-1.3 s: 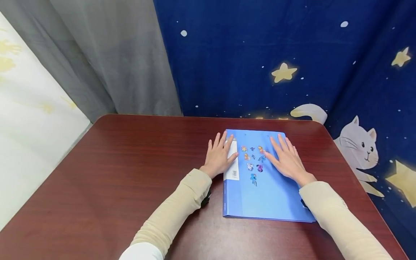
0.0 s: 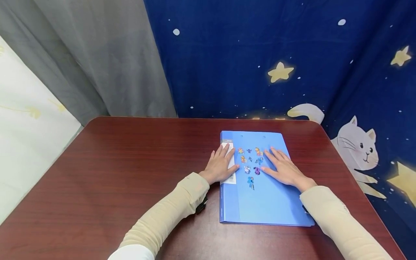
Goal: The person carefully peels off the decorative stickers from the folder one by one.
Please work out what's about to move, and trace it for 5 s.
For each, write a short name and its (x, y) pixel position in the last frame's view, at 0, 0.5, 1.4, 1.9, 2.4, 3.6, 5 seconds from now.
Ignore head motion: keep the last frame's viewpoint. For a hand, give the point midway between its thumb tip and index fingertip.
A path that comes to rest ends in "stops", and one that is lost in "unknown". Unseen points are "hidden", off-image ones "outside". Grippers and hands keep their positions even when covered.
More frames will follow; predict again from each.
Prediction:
pale yellow pony sticker: (241, 151) (241, 151) (241, 151) (241, 151) (241, 151) (242, 153) (230, 149)

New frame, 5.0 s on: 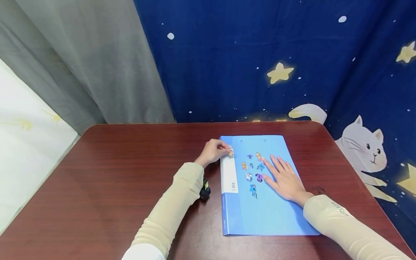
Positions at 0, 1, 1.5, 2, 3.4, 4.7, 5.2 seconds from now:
pale yellow pony sticker: (231, 154) (198, 161) (186, 162) (180, 163) stops
left hand: (226, 151) (191, 158) (180, 159) (175, 161) (177, 160) (239, 163) (241, 164)

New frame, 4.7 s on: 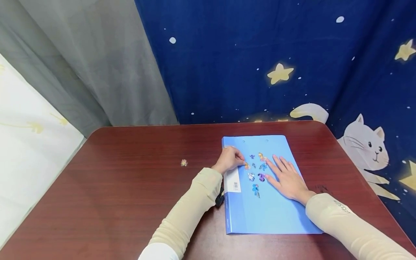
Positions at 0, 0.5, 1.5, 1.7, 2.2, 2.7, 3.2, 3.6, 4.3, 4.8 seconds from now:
orange pony sticker: (247, 166) (247, 167) (246, 165) (239, 161) (205, 154) (192, 158) (193, 164) stops
left hand: (241, 163) (243, 164) (241, 163) (232, 158) (199, 153) (185, 157) (187, 162) (188, 161) stops

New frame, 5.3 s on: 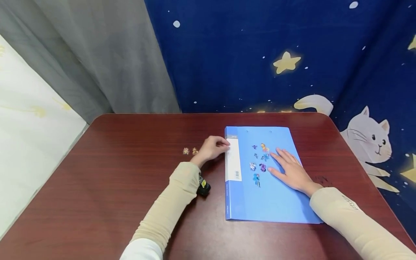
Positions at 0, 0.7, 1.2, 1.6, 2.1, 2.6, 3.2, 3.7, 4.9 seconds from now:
white and lavender pony sticker: (253, 166) (253, 166) (253, 167) (254, 168) (253, 167) (253, 167) (249, 164) (220, 153) (203, 151)
left hand: (225, 147) (250, 163) (250, 165) (250, 168) (250, 165) (248, 163) (244, 159) (215, 148) (199, 148)

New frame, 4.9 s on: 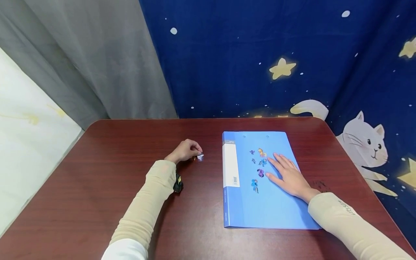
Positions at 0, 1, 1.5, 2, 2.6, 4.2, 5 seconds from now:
left hand: (197, 154) (196, 155) (201, 156) (242, 171) (249, 180) (250, 183) (249, 179)

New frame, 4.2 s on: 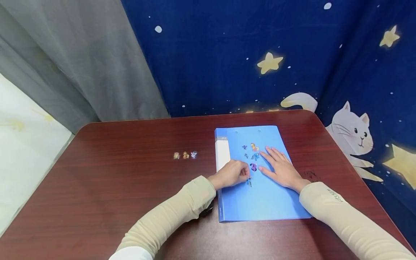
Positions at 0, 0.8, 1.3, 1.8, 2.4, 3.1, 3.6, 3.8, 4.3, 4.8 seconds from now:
blue pony sticker: (249, 181) (247, 178) (230, 165) (209, 153) (201, 155) stops
left hand: (243, 177) (242, 173) (225, 161) (202, 150) (194, 153) (198, 153) (198, 154) (199, 155) (224, 154) (246, 164)

